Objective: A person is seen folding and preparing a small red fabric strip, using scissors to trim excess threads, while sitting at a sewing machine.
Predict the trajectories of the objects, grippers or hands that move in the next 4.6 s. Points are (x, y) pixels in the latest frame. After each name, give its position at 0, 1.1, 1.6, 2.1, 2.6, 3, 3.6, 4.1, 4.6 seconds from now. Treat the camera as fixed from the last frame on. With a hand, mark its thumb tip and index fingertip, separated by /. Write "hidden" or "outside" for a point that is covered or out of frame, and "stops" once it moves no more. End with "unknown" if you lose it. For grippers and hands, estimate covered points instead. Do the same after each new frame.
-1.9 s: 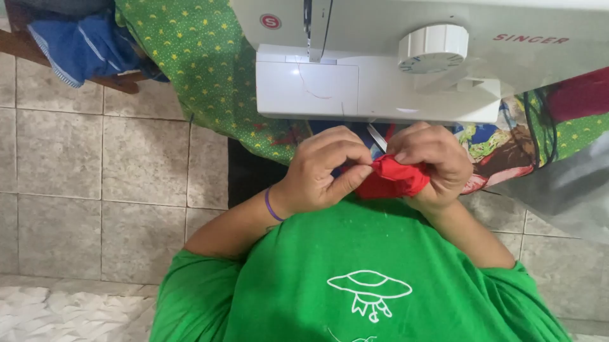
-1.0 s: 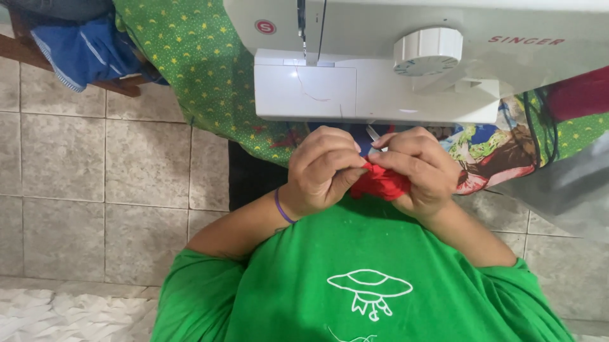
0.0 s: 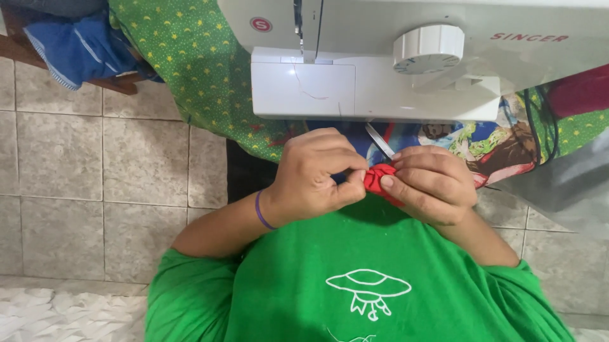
red fabric strip: (380, 180) (375, 178) (369, 178) (367, 181) (374, 174) (369, 171) (356, 137) (361, 149) (367, 166)
left hand: (367, 164)/(367, 176) (360, 175)/(354, 172) (355, 164)/(354, 166) (352, 174)/(351, 173) (354, 153)/(345, 158) (331, 154)/(332, 153) (361, 159)/(356, 158) (359, 162)/(360, 161) (376, 190)/(370, 146)
right hand: (386, 179)/(380, 182) (383, 176)/(381, 189) (384, 170)/(380, 185) (384, 183)/(379, 181) (388, 186)/(383, 180) (400, 177)/(398, 170) (364, 166)/(367, 145) (383, 150)/(377, 156) (387, 168)/(400, 168)

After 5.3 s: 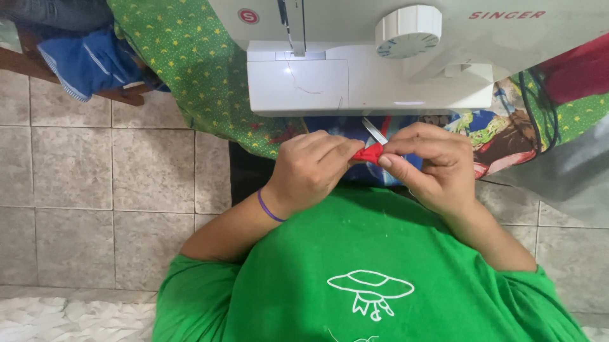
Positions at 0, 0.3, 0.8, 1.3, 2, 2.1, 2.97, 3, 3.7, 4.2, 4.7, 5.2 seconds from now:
red fabric strip: (369, 154) (370, 149) (370, 145) (369, 148) (367, 146) (372, 141) (369, 143) (371, 146) (370, 156) (368, 152) (378, 145) (355, 152)
left hand: (363, 151)/(361, 144) (363, 148)/(359, 140) (355, 166)/(328, 152) (363, 155)/(371, 136) (367, 143)/(370, 129) (372, 163)/(379, 155) (371, 154)/(367, 159) (373, 156)/(368, 161) (368, 175)/(363, 149) (353, 177)/(344, 143) (332, 159)/(342, 141) (337, 148)/(345, 146)
right hand: (381, 156)/(380, 153) (381, 146)/(385, 145) (415, 129)/(417, 134) (383, 147)/(385, 146) (372, 142)/(373, 141) (373, 146)/(374, 144) (370, 162)/(372, 158) (369, 165)/(373, 161) (365, 169)/(371, 173) (380, 163)/(389, 156) (385, 146)/(401, 133) (363, 171)/(372, 170)

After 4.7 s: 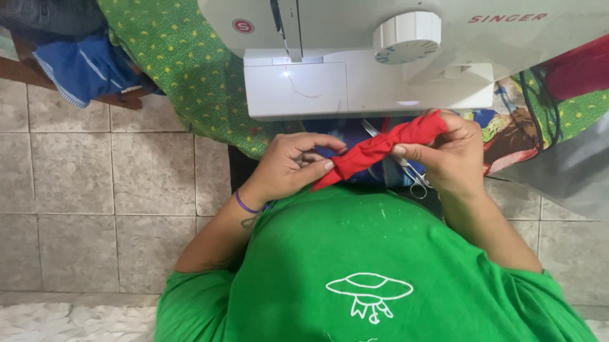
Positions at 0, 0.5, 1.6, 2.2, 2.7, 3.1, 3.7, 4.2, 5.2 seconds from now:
red fabric strip: (379, 147) (355, 155) (361, 161) (362, 161) (353, 157) (366, 158) (366, 146) stops
left hand: (332, 162)/(342, 145) (337, 152)/(345, 149) (322, 159)/(327, 162) (309, 156)/(312, 160) (277, 159)/(286, 159) (353, 156)/(362, 146) (358, 143)/(363, 137) (346, 150)/(344, 140) (361, 154)/(366, 152)
right hand: (385, 148)/(402, 135) (364, 174)/(373, 172) (382, 169)/(387, 156) (394, 177)/(407, 168) (396, 163)/(410, 155) (371, 176)/(375, 168) (369, 150)/(375, 142) (390, 141)/(397, 142) (374, 151)/(377, 160)

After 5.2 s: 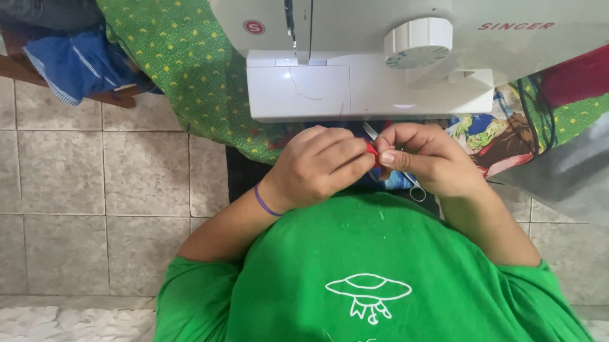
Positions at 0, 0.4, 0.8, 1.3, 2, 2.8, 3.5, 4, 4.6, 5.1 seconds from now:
red fabric strip: (372, 153) (366, 161) (357, 139) (366, 152) (357, 156) (354, 161) (336, 154) (325, 157) stops
left hand: (371, 160)/(374, 158) (363, 168)/(361, 174) (365, 151)/(364, 157) (373, 164)/(369, 162) (359, 146)/(356, 140) (353, 148)/(345, 145) (324, 154)/(324, 150) (282, 154)/(265, 161) (281, 164)/(262, 172) (283, 156)/(281, 153)
right hand: (380, 157)/(382, 165) (395, 130)/(391, 136) (372, 152)/(370, 150) (373, 152)/(373, 154) (387, 142)/(389, 135) (352, 165)/(352, 142) (356, 166)/(351, 158) (373, 163)/(372, 157) (376, 158)/(374, 155) (337, 166)/(332, 153)

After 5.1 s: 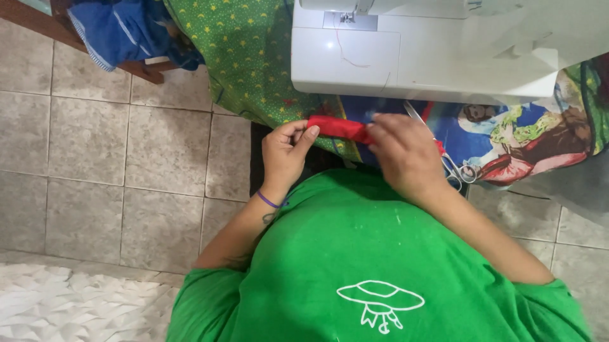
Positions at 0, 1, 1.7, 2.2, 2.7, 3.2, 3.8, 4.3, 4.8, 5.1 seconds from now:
red fabric strip: (360, 132) (407, 131) (406, 133) (357, 140) (357, 138) (422, 144) (419, 144) stops
left hand: (315, 127)/(312, 125) (367, 160)/(364, 157) (355, 150)/(359, 150) (326, 148)/(319, 145) (305, 144)/(298, 144) (349, 149)/(342, 142) (351, 151)/(355, 153) (347, 142)/(337, 161) (351, 162)/(351, 158) (345, 157)/(335, 152)
right hand: (371, 142)/(368, 127) (356, 142)/(346, 124) (361, 145)/(357, 108) (360, 148)/(353, 109) (357, 146)/(353, 107) (348, 149)/(351, 132) (350, 147)/(351, 130) (349, 142)/(350, 119) (343, 152)/(343, 128) (344, 150)/(346, 136)

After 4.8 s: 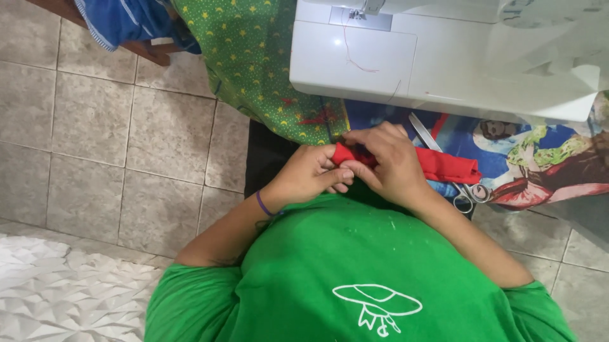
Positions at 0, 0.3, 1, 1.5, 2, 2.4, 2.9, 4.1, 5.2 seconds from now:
red fabric strip: (422, 161) (422, 161) (427, 163) (371, 152) (375, 152) (378, 151) (378, 152) (368, 148) (338, 125)
left hand: (350, 175)/(351, 169) (343, 169)/(334, 163) (350, 163)/(337, 162) (326, 154)/(308, 152) (326, 149)/(317, 152) (326, 148)/(320, 123) (338, 155)/(322, 104) (309, 141)/(290, 129) (292, 109)/(283, 91)
right hand: (341, 164)/(344, 138) (343, 163)/(347, 147) (352, 157)/(357, 150) (353, 154)/(360, 149) (356, 153)/(362, 147) (358, 149)/(364, 144) (357, 150)/(363, 145) (356, 147)/(361, 143) (384, 170)/(391, 168)

